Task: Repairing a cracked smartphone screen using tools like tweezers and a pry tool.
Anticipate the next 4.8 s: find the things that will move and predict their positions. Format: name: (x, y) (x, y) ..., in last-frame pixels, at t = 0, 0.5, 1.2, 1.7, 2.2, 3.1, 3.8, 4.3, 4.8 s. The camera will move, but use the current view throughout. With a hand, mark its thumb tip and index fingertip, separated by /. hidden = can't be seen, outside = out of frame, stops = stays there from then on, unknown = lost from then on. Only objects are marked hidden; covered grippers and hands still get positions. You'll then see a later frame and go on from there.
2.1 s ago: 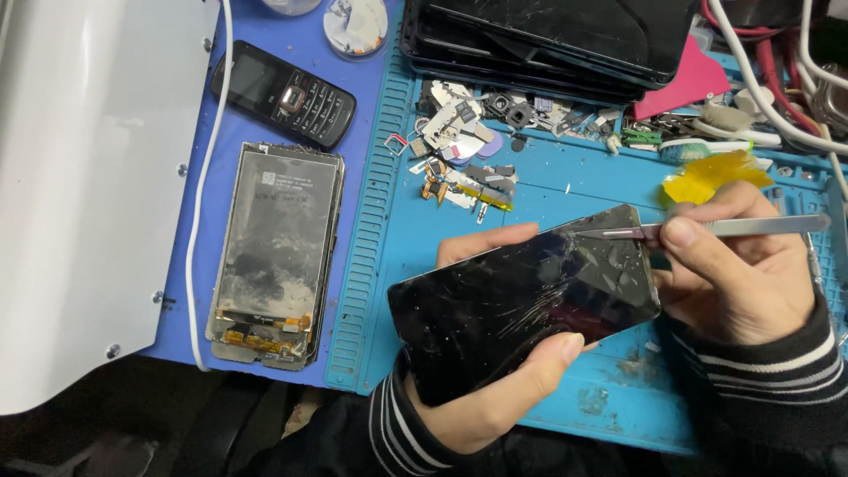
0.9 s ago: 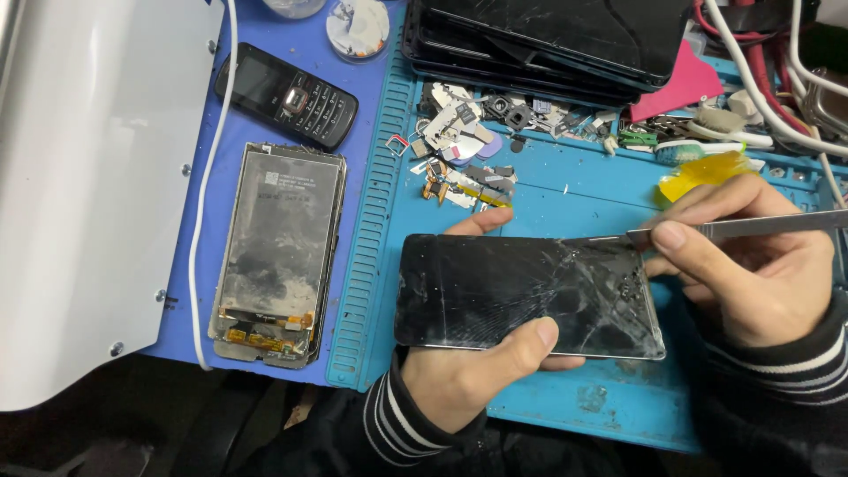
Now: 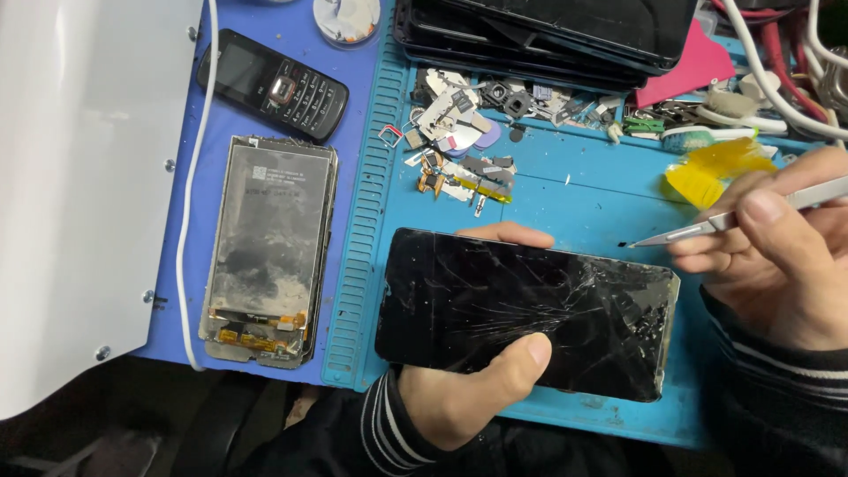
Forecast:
cracked black smartphone: (526, 313) (533, 305) (532, 305) (527, 303) (520, 313) (520, 299) (430, 264) (425, 272) (421, 283)
metal scalpel: (742, 216) (732, 220) (757, 217) (738, 225) (728, 231) (726, 220) (721, 257) (675, 295) (689, 326)
left hand: (538, 349)/(543, 241) (540, 341)/(545, 237) (544, 344)/(546, 237) (541, 335)/(537, 233) (549, 343)/(545, 251) (537, 332)/(511, 226) (443, 281)/(387, 197) (447, 281)/(385, 198) (450, 292)/(385, 205)
right hand: (769, 202)/(769, 179) (769, 206)/(767, 177) (800, 191)/(794, 156) (764, 206)/(777, 172) (755, 214)/(759, 188) (746, 208)/(741, 199) (627, 248)/(630, 231) (636, 270)/(607, 235) (624, 299)/(614, 273)

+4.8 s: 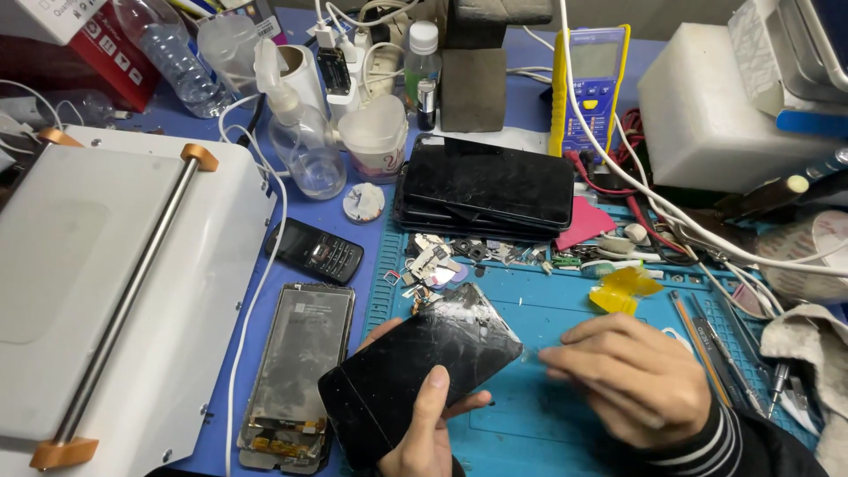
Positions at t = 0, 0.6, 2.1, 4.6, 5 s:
cracked black smartphone: (420, 375) (459, 381) (479, 392) (474, 384) (471, 384)
metal scalpel: (607, 390) (658, 307) (646, 332) (638, 348) (637, 348)
left hand: (439, 378)/(394, 322) (473, 385)/(440, 327) (489, 409)/(475, 341) (478, 398)/(464, 337) (484, 397)/(467, 334)
right hand: (563, 376)/(549, 356) (635, 306)/(638, 300) (669, 320)/(658, 301) (657, 333)/(646, 317) (657, 335)/(648, 317)

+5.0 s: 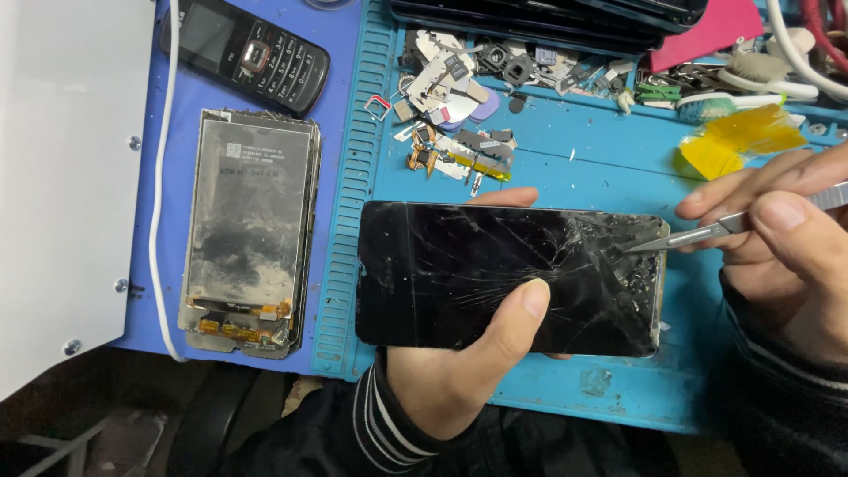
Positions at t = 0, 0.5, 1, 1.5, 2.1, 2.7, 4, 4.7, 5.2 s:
cracked black smartphone: (511, 280) (508, 279) (503, 279) (511, 271) (518, 266) (501, 271) (454, 245) (426, 233) (428, 235)
metal scalpel: (742, 223) (733, 224) (728, 225) (732, 196) (727, 191) (735, 208) (756, 197) (748, 203) (749, 244)
left hand: (531, 302)/(512, 199) (531, 301)/(511, 199) (549, 305)/(527, 197) (547, 309)/(529, 193) (539, 305)/(527, 188) (545, 303)/(509, 185) (514, 270)/(427, 164) (486, 264)/(385, 159) (486, 266)/(386, 163)
right hand: (788, 207)/(783, 179) (750, 216)/(763, 179) (743, 215)/(764, 201) (724, 194)/(750, 166) (711, 200)/(715, 187) (706, 208)/(746, 196) (739, 192)/(762, 171) (659, 203)/(700, 186) (664, 224)/(678, 207)

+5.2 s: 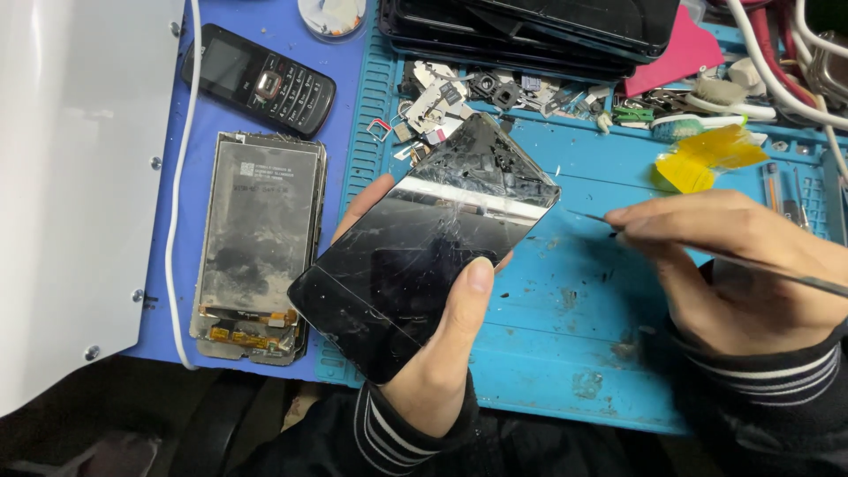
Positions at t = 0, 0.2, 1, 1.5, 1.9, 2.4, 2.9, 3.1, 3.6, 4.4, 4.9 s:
cracked black smartphone: (425, 246) (427, 247) (428, 249) (454, 263) (483, 275) (507, 287) (501, 287) (490, 288) (507, 283) (503, 281) (407, 248)
metal scalpel: (713, 253) (703, 280) (714, 249) (731, 222) (752, 197) (716, 222) (717, 227) (714, 232) (718, 212) (708, 235) (734, 215)
left hand: (478, 274)/(387, 183) (481, 274)/(394, 182) (479, 274)/(399, 182) (496, 289)/(435, 191) (516, 300)/(472, 202) (538, 318)/(505, 213) (532, 312)/(506, 213) (531, 310)/(514, 209) (537, 315)/(524, 203) (542, 311)/(519, 208) (452, 259)/(379, 180)
right hand: (639, 238)/(649, 222) (619, 257)/(620, 248) (606, 244)/(592, 224) (666, 218)/(683, 202) (775, 197)/(786, 165) (709, 222)/(734, 207) (705, 229)/(735, 205) (701, 237)/(732, 205) (687, 220)/(692, 213) (659, 249)/(694, 237) (732, 217)/(751, 195)

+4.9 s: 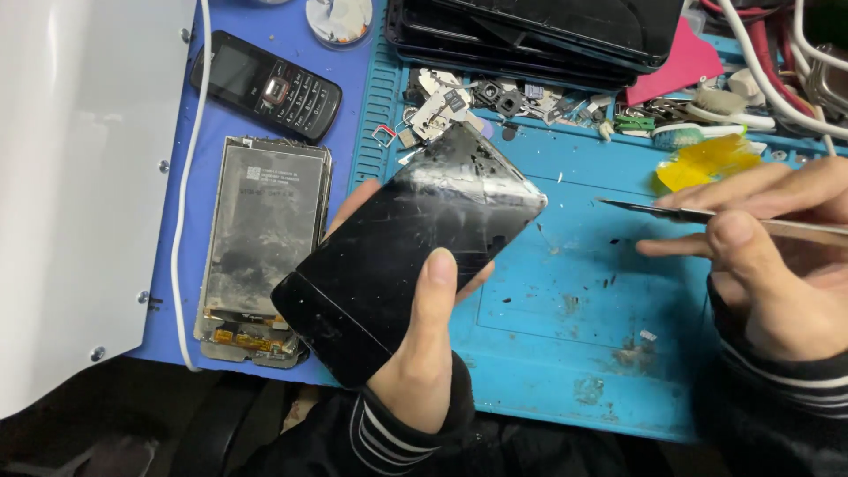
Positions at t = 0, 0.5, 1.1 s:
cracked black smartphone: (409, 253) (425, 257) (429, 262)
metal scalpel: (731, 221) (699, 254) (700, 288)
left hand: (453, 264)/(382, 187) (461, 273)/(399, 190) (466, 276)/(405, 191)
right hand: (729, 223)/(747, 201) (612, 253)/(649, 247) (604, 263)/(590, 245)

